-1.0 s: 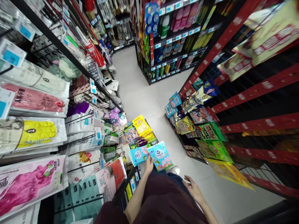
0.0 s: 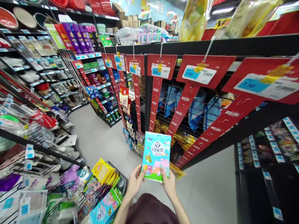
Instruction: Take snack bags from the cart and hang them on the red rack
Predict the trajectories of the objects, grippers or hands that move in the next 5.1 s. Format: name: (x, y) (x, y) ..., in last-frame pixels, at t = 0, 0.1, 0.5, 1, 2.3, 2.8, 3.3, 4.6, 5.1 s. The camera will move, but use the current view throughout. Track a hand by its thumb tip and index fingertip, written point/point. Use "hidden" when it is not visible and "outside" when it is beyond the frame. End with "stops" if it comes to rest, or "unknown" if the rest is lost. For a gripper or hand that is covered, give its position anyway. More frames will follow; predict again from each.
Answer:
light blue cartoon snack bag: (156, 157) (157, 156) (157, 158) (139, 155) (107, 137) (107, 127) (98, 108) (101, 106) (92, 105)
left hand: (145, 170)/(146, 164) (145, 170)/(146, 164) (145, 171)/(146, 165) (131, 172)/(132, 166) (109, 143)/(110, 144) (109, 133)/(106, 132) (95, 114)/(96, 112) (96, 110)/(101, 112) (88, 108)/(92, 109)
right hand: (160, 168)/(159, 168) (160, 168)/(160, 168) (161, 169)/(160, 169) (145, 174)/(147, 174) (120, 142)/(121, 145) (117, 132)/(118, 136) (100, 114)/(100, 117) (106, 104)/(108, 106) (98, 105)/(102, 106)

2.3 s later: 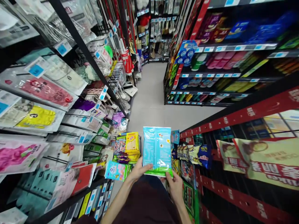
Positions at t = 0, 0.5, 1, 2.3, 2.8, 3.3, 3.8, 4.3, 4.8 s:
light blue cartoon snack bag: (157, 151) (167, 133) (176, 92) (182, 92) (172, 79) (173, 76) (177, 73) (177, 75) (177, 76)
left hand: (153, 165)/(153, 157) (162, 146)/(160, 134) (166, 94)/(170, 89) (172, 86)/(176, 94) (165, 75)/(167, 79) (167, 71)/(168, 75) (169, 69)/(170, 74) (170, 71)/(170, 75) (168, 70)/(169, 70)
right hand: (166, 172)/(163, 173) (172, 151)/(170, 155) (172, 99)/(169, 102) (194, 91)/(195, 95) (182, 80)/(184, 85) (186, 79)/(185, 83) (190, 75)/(190, 78) (189, 77)/(188, 80) (188, 81)/(187, 83)

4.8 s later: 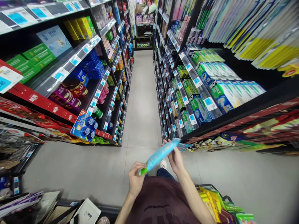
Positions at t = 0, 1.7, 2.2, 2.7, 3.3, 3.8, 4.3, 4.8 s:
light blue cartoon snack bag: (160, 156) (170, 164) (159, 167) (163, 164) (163, 156) (164, 156) (182, 155) (201, 157)
left hand: (147, 169)/(147, 169) (167, 197)/(175, 202) (155, 190)/(167, 193) (157, 182)/(158, 172) (148, 165)/(150, 160) (151, 166)/(152, 161) (177, 163)/(169, 156) (197, 157)/(190, 153)

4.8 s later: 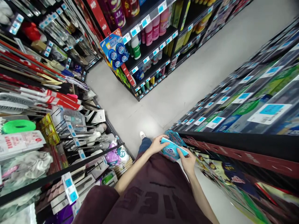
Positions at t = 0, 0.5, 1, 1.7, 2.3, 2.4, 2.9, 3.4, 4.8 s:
light blue cartoon snack bag: (173, 148) (179, 154) (185, 154) (185, 146) (186, 142) (186, 141) (185, 141) (188, 147) (185, 151)
left hand: (169, 144)/(169, 138) (176, 150)/(178, 147) (181, 150)/(183, 148) (182, 144)/(184, 139) (185, 151)/(191, 145) (185, 150)/(191, 144) (184, 150)/(190, 145) (186, 144)/(189, 141) (184, 147)/(191, 147)
right hand: (178, 150)/(179, 148) (183, 155)/(182, 153) (186, 155)/(186, 154) (191, 147)/(191, 147) (192, 144)/(191, 144) (192, 143)/(191, 144) (191, 143)/(191, 144) (190, 148)/(190, 148) (189, 151)/(189, 151)

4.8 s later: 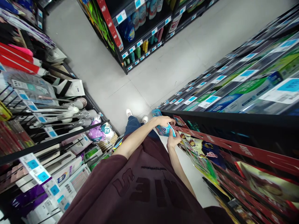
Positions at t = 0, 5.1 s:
light blue cartoon snack bag: (168, 129) (159, 131)
left hand: (168, 126)/(175, 126) (134, 194)/(135, 196)
right hand: (172, 129)/(172, 129) (151, 141)/(152, 140)

